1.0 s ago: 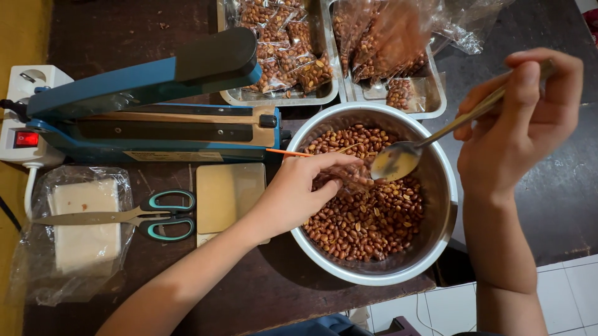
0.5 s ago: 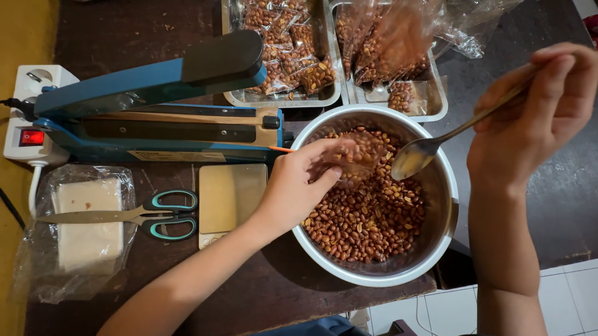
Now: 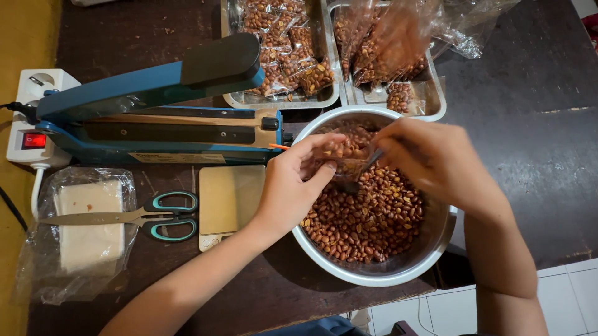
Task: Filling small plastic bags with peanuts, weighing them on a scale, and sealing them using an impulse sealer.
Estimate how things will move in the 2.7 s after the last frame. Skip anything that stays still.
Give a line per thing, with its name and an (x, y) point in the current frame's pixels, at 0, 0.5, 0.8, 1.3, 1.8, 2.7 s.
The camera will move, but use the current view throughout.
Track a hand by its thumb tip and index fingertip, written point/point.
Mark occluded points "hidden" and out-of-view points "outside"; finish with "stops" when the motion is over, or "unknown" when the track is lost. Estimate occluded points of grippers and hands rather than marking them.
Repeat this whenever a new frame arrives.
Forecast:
metal spoon: (371, 161) (379, 151) hidden hidden hidden hidden
small clear plastic bag of peanuts: (346, 154) (345, 163) (334, 168) (332, 170) (332, 172) (331, 176)
left hand: (333, 165)/(342, 136) (336, 173)/(352, 151) (355, 179)/(352, 155) (353, 175)/(352, 153) (352, 178)/(350, 167) (350, 176)/(349, 168)
right hand: (382, 149)/(377, 146) (369, 174)/(358, 140) (360, 158)/(365, 154) (357, 163)/(362, 159) (356, 172)/(359, 164) (358, 175)/(366, 164)

